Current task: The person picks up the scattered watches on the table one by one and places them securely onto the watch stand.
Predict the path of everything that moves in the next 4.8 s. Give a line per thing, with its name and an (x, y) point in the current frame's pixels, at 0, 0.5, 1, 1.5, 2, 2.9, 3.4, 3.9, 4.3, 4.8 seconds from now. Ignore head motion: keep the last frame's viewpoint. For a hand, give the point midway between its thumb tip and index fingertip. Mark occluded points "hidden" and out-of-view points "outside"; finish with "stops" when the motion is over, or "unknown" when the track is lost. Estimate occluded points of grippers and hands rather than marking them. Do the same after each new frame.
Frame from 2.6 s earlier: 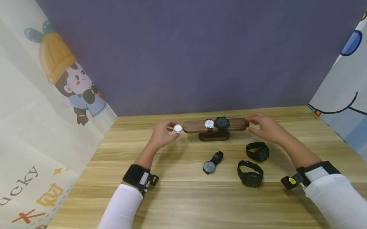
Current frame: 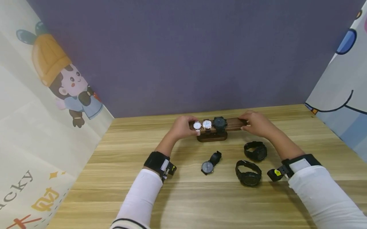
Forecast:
chunky black sports watch: (248, 174) (248, 174) (248, 174) (248, 174) (249, 176) (243, 169) (234, 161) (229, 164) (228, 155) (228, 136)
left hand: (201, 128) (201, 128) (196, 126) (197, 136) (199, 138) (202, 142) (217, 152) (223, 158) (220, 153) (218, 142)
right hand: (243, 123) (243, 123) (247, 126) (246, 143) (247, 172) (247, 172) (240, 164) (236, 163) (237, 146) (231, 135)

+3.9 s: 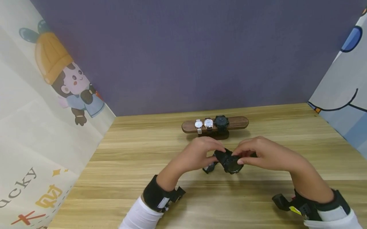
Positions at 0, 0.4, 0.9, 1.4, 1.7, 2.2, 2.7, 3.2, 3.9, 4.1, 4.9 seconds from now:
chunky black sports watch: (231, 162) (230, 153) (230, 134) (231, 133) (229, 137) (225, 143) (224, 141) (227, 140) (246, 123) (247, 119) (256, 118)
left hand: (225, 157) (222, 151) (220, 141) (222, 143) (219, 140) (223, 142) (223, 142) (224, 142) (204, 128) (201, 126) (193, 124)
right hand: (238, 162) (239, 145) (233, 133) (233, 135) (231, 137) (226, 142) (229, 142) (232, 142) (248, 126) (251, 122) (258, 118)

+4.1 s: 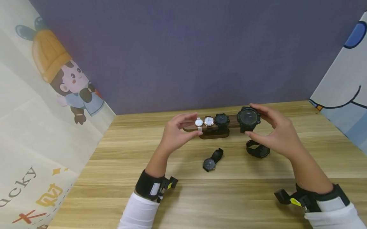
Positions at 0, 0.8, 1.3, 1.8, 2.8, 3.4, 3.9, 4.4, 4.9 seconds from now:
chunky black sports watch: (248, 118) (257, 116) (254, 119) (248, 120) (238, 120) (234, 120) stops
left hand: (201, 125) (193, 122) (191, 126) (192, 126) (191, 125) (191, 125) (191, 125) (191, 125) (195, 126)
right hand: (252, 120) (259, 116) (257, 120) (251, 120) (243, 120) (239, 119) (238, 120) (243, 120) (246, 127)

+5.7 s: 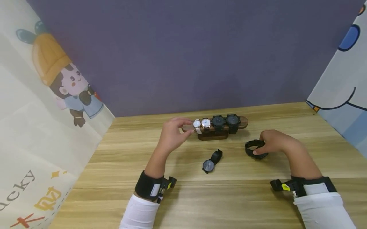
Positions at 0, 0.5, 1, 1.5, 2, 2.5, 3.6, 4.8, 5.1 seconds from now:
chunky black sports watch: (256, 149) (254, 147) (246, 146) (232, 150) (228, 146) (230, 129) (226, 137) (233, 131) (247, 119)
left hand: (195, 128) (195, 128) (205, 134) (225, 155) (223, 153) (221, 141) (224, 137) (219, 132) (206, 124)
right hand: (260, 148) (259, 148) (249, 145) (236, 150) (232, 145) (236, 126) (229, 135) (236, 130) (249, 120)

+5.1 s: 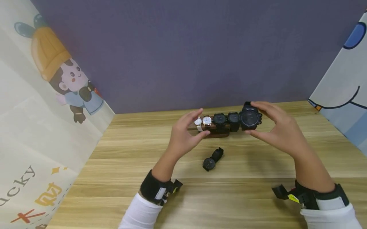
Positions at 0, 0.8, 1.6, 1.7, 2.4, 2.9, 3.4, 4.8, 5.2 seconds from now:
left hand: (208, 122) (192, 123) (192, 125) (192, 125) (199, 122) (203, 123) stops

